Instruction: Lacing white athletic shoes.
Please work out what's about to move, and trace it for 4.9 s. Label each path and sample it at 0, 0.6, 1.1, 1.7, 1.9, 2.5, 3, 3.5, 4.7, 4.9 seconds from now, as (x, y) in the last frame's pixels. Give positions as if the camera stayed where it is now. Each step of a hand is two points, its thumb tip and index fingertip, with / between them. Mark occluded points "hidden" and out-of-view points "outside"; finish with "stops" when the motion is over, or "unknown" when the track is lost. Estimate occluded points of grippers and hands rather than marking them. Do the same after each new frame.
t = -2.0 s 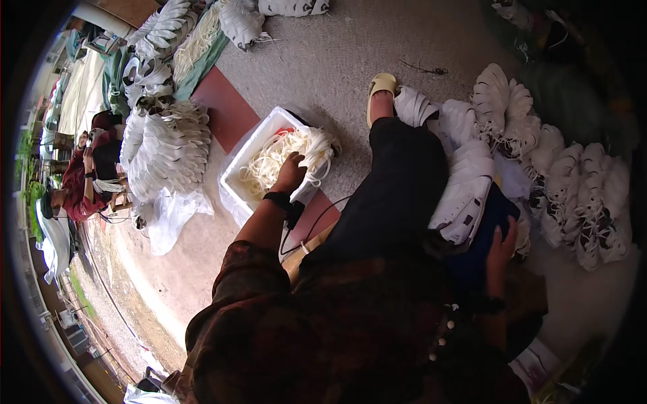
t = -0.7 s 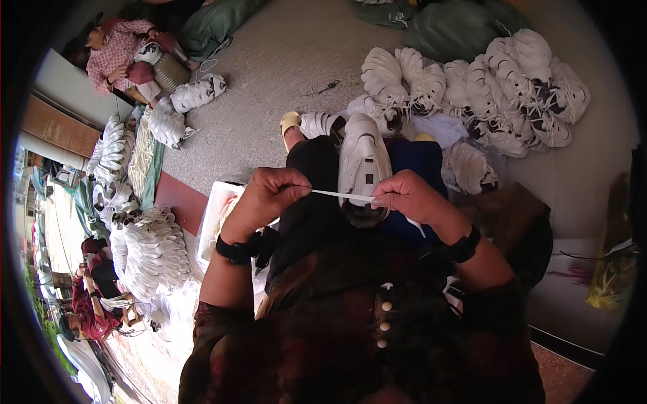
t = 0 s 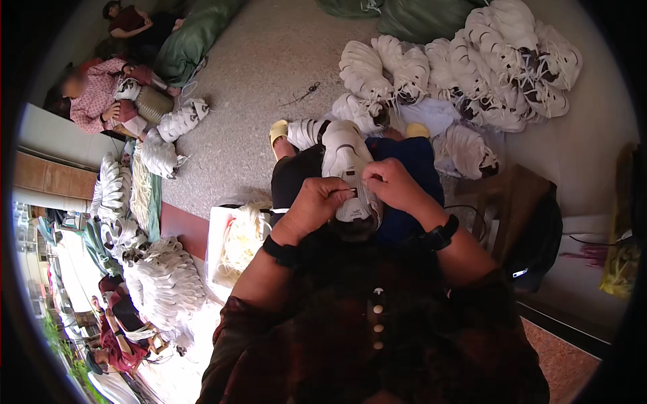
white flat shoelace: (350, 189) (337, 173) (339, 174) (344, 172) stops
left hand: (350, 195)/(351, 191) (331, 176)/(330, 175) (334, 176)/(331, 175) (335, 174)/(336, 172) (338, 173)/(339, 171) (345, 175)/(341, 172) (339, 171)/(336, 171) (343, 169)/(338, 169) (233, 198)/(234, 197) (194, 217)/(195, 216)
right hand: (363, 188)/(366, 186) (352, 180)/(355, 171) (352, 172)/(357, 168) (351, 171)/(360, 167) (355, 177)/(364, 170) (357, 175)/(363, 166) (355, 168)/(357, 162) (358, 168)/(359, 162) (542, 122)/(541, 118) (595, 139)/(596, 141)

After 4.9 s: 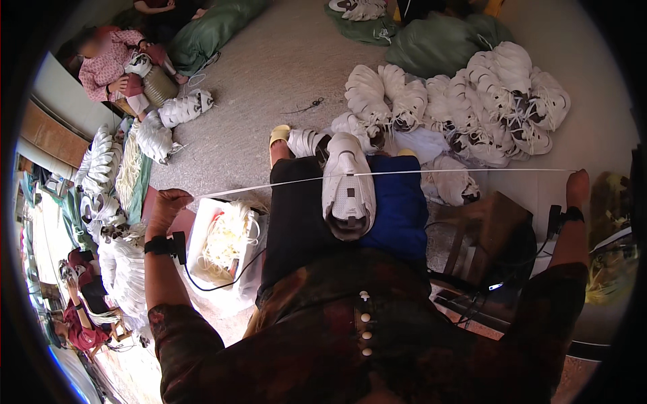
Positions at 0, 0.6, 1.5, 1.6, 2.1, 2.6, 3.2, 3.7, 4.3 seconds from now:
white flat shoelace: (351, 175) (352, 173) (348, 175) (348, 174) (346, 175) (357, 176) (343, 179) (334, 173) (343, 173)
left hand: (190, 199)/(191, 199) (162, 255)/(160, 259) (300, 204)/(295, 210) (303, 204)/(299, 209) (337, 191)/(335, 197) (354, 182)/(350, 182) (341, 204)/(341, 202) (325, 175)/(324, 175) (338, 170)/(334, 169)
right hand: (574, 173)/(575, 174) (388, 177)/(390, 178) (363, 172)/(370, 175) (361, 173)/(368, 176) (357, 176)/(361, 172) (361, 180)/(361, 177) (364, 182)/(365, 181) (347, 185)/(346, 178) (346, 183)/(348, 175)

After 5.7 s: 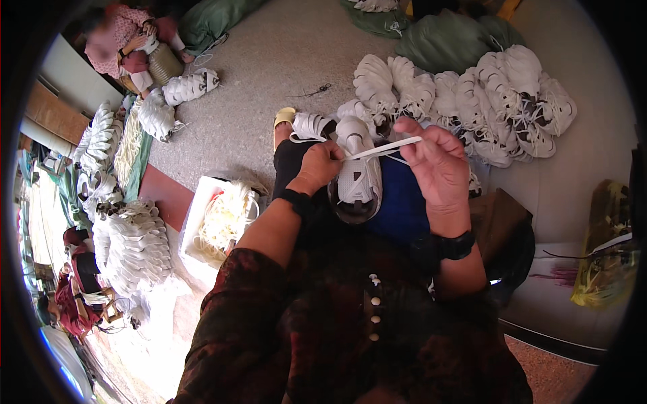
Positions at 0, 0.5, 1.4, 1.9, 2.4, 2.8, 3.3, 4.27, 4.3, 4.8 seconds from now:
white flat shoelace: (372, 151) (377, 165) (371, 168) (371, 168) (386, 143) (467, 165) (459, 152) (350, 209) (346, 211) (335, 223)
left hand: (341, 163)/(339, 160) (350, 183)/(347, 182) (371, 174)/(375, 166) (370, 181)/(378, 170) (348, 191)/(353, 177) (345, 173)/(345, 162) (346, 149)/(344, 147) (370, 204)/(368, 200) stops
right hand: (420, 148)/(415, 156) (433, 155)/(426, 150) (369, 176)/(366, 181) (368, 180)/(362, 183) (440, 108)/(435, 122) unknown

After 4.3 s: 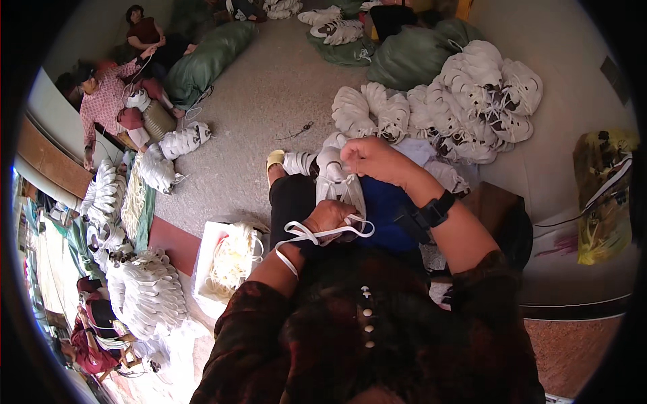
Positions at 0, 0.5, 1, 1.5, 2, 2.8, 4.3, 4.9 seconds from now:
white flat shoelace: (332, 231) (327, 246) (327, 247) (327, 246) (327, 248) (346, 221) (343, 210) (304, 195)
left hand: (355, 222)/(353, 219) (354, 225)/(355, 220) (356, 224)/(354, 221) (358, 223)/(355, 220) (358, 223)/(354, 219) (378, 252)/(365, 251) (373, 250)/(353, 248) (211, 203)/(225, 224)
right hand: (341, 174)/(339, 169) (349, 180)/(348, 181) (348, 181)/(349, 180) (348, 178)/(347, 176) (338, 175)/(342, 182) (345, 175)/(349, 182) (337, 195)/(332, 185) (363, 175)/(367, 192)

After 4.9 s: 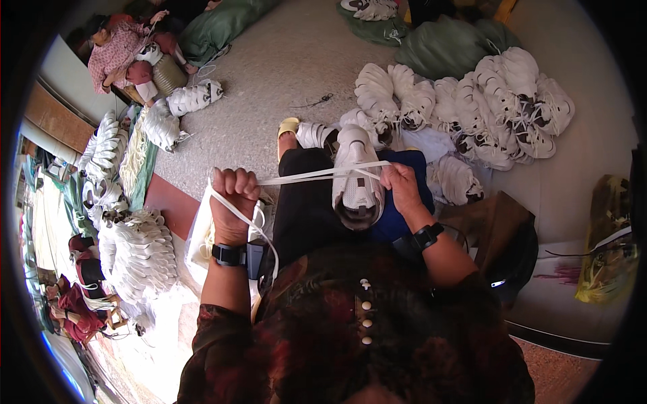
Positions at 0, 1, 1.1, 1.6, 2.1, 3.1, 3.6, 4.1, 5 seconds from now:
white flat shoelace: (323, 175) (358, 172) (357, 171) (363, 167) (353, 165) (363, 167) (363, 169) (356, 170) (340, 169)
left hand: (216, 171)/(230, 197) (331, 175)/(335, 171) (327, 172)/(328, 174) (189, 183)/(189, 184) (261, 169)/(259, 160) (271, 183)/(273, 182) (165, 231)/(166, 232) (251, 204)/(252, 207) (335, 177)/(335, 177)
right hand: (388, 162)/(389, 180) (382, 182)/(376, 174) (383, 179)/(379, 176) (514, 155)/(514, 154) (553, 137)/(553, 136) (563, 170)/(562, 175) (564, 189)/(567, 191) (394, 191)/(396, 193) (366, 171)/(369, 172)

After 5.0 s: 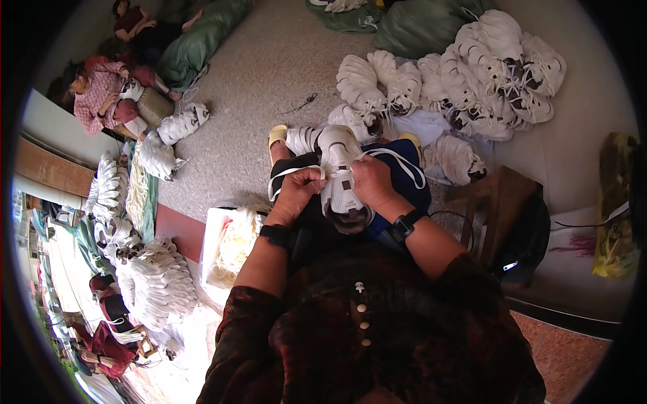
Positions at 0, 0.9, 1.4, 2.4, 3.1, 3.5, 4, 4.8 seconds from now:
white flat shoelace: (329, 173) (340, 163) (329, 178) (330, 171) (335, 173) (337, 169) (329, 176) (354, 160)
white athletic shoe upper: (345, 185) (343, 171) (339, 186) (340, 184) (342, 185) (343, 186) (343, 187) (354, 188)
left hand: (324, 182)/(324, 182) (358, 175)/(353, 176) (326, 189)/(325, 191) (328, 167)/(326, 173) (330, 172)/(327, 170) (333, 171)/(327, 171) (328, 180)/(329, 175) (349, 183)/(346, 181)
right hand: (356, 170)/(359, 171) (363, 175)/(359, 169) (348, 179)/(348, 176) (342, 189)/(340, 183) (346, 182)/(342, 173) (350, 174)/(341, 169) (338, 179)/(339, 177) (377, 148)/(376, 157)

